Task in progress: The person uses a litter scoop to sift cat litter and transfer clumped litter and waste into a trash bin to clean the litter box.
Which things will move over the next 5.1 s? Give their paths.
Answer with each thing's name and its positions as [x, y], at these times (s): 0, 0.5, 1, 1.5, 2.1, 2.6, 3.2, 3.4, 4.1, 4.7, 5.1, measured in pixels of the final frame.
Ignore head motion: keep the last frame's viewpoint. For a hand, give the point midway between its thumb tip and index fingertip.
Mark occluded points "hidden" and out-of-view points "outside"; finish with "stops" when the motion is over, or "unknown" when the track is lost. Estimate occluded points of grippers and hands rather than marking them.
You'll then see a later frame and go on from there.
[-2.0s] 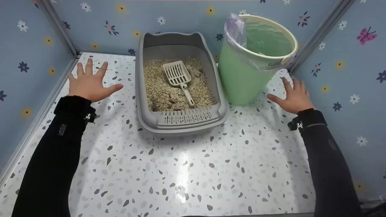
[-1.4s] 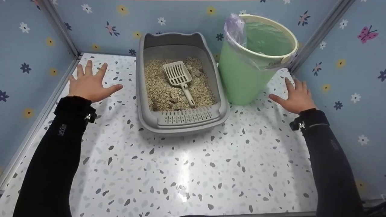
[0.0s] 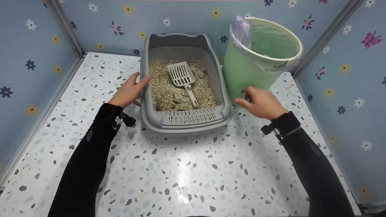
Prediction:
gray plastic litter box: [184, 85] [184, 85] [184, 85] [186, 94] stops
white slotted litter scoop: [183, 79] [183, 79] [183, 79] [183, 79] [183, 79] [185, 83] [185, 83] [185, 83] [186, 81] [196, 71] [207, 81]
left hand: [139, 71] [144, 74] [144, 74] [146, 82] stops
right hand: [234, 95] [220, 91] [218, 94] [223, 101] [204, 91] [193, 100] [192, 105] [192, 105] [193, 98] [205, 77] [216, 71]

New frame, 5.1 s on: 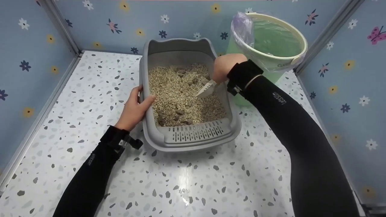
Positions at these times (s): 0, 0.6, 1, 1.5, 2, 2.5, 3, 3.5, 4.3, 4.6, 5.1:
white slotted litter scoop: [209, 87] [210, 82] [206, 80] [194, 77] [177, 77] [170, 76] [168, 75] [167, 72] [185, 68] stops
right hand: [218, 74] [208, 62] [202, 61] [200, 64] [182, 76] [172, 79] [172, 77] [176, 76] [195, 77] [197, 79] [194, 78]

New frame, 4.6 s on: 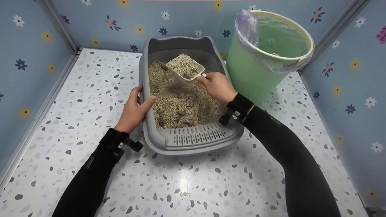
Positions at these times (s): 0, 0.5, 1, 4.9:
white slotted litter scoop: [189, 69] [189, 69] [190, 69] [200, 77]
right hand: [199, 80] [195, 78] [199, 82] [206, 86]

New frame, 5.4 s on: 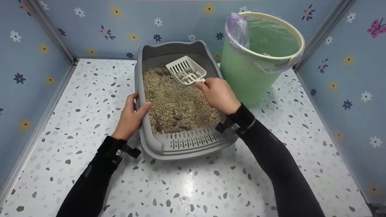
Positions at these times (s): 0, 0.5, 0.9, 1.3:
white slotted litter scoop: [189, 73] [199, 69] [221, 44] [262, 24]
right hand: [197, 87] [208, 81] [229, 60] [268, 42]

